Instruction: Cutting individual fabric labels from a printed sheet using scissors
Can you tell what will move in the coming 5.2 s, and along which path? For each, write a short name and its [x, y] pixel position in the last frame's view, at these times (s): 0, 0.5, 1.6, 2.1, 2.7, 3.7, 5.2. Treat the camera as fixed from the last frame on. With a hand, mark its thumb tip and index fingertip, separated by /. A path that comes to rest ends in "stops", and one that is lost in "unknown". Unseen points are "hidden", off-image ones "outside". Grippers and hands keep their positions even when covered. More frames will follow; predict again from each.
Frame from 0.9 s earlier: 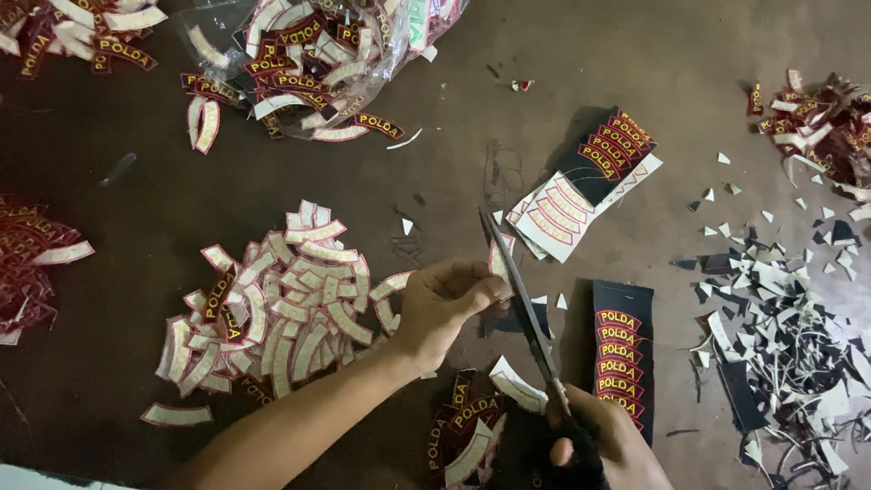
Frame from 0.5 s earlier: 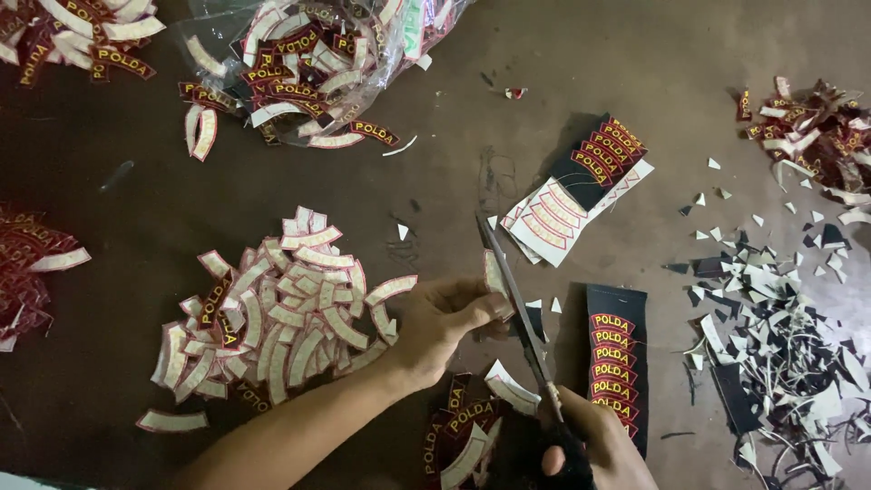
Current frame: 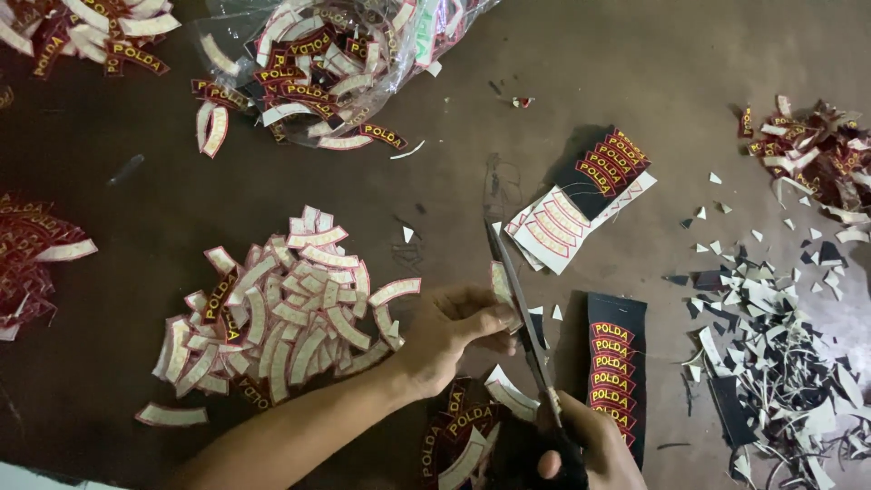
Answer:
large black-handled scissors: [540, 367] [540, 365] [546, 363] [570, 356] [564, 354] [548, 372] [551, 395]
curved white-backed fabric label: [502, 286] [506, 294] [528, 322] [479, 299] [431, 278] stops
curved white-backed POLDA label: hidden hidden hidden hidden [504, 361] [464, 284] [487, 332]
maroon and yellow POLDA label: hidden hidden hidden hidden [521, 360] [492, 265] [496, 265]
left hand: [507, 316]/[510, 315] [496, 313]/[497, 321] [512, 309]/[528, 320] [430, 296]/[419, 307] [484, 354]/[485, 342] [464, 311]/[480, 313] [503, 315]/[495, 333]
right hand: [541, 442]/[533, 440] [535, 436]/[520, 423] [539, 432]/[527, 420] [551, 411]/[539, 382] [548, 414]/[537, 413] [531, 434]/[543, 440] [568, 469]/[533, 471]

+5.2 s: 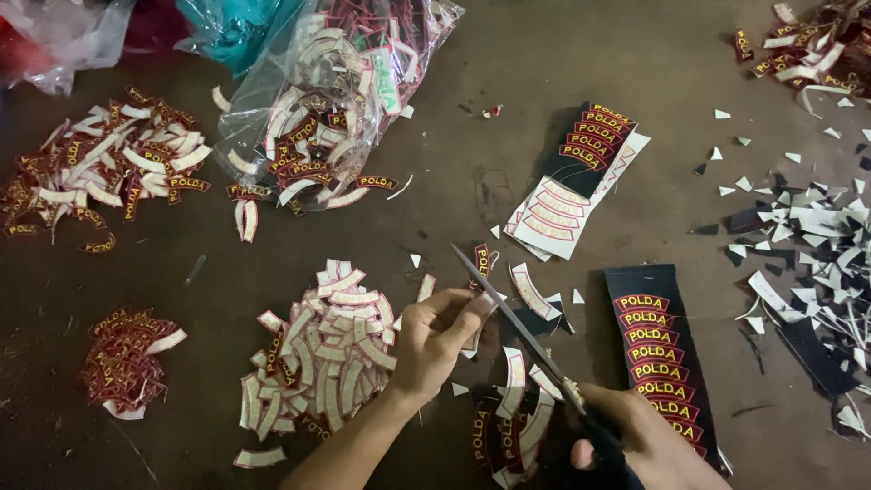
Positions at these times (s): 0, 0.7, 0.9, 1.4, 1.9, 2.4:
large black-handled scissors: [553, 370] [560, 369] [569, 352] [561, 367] [560, 374] [554, 380]
curved white-backed POLDA label: [476, 324] [475, 321] [464, 280] [442, 280] [436, 280] [455, 295]
left hand: [484, 306]/[486, 323] [480, 304]/[486, 320] [468, 291]/[462, 267] [463, 294]/[453, 280] [456, 286]/[451, 273] [470, 305]/[467, 287]
right hand: [569, 435]/[560, 450] [556, 424]/[543, 418] [565, 407]/[576, 423] [567, 434]/[550, 429] [572, 441]/[547, 418] [567, 440]/[525, 421]

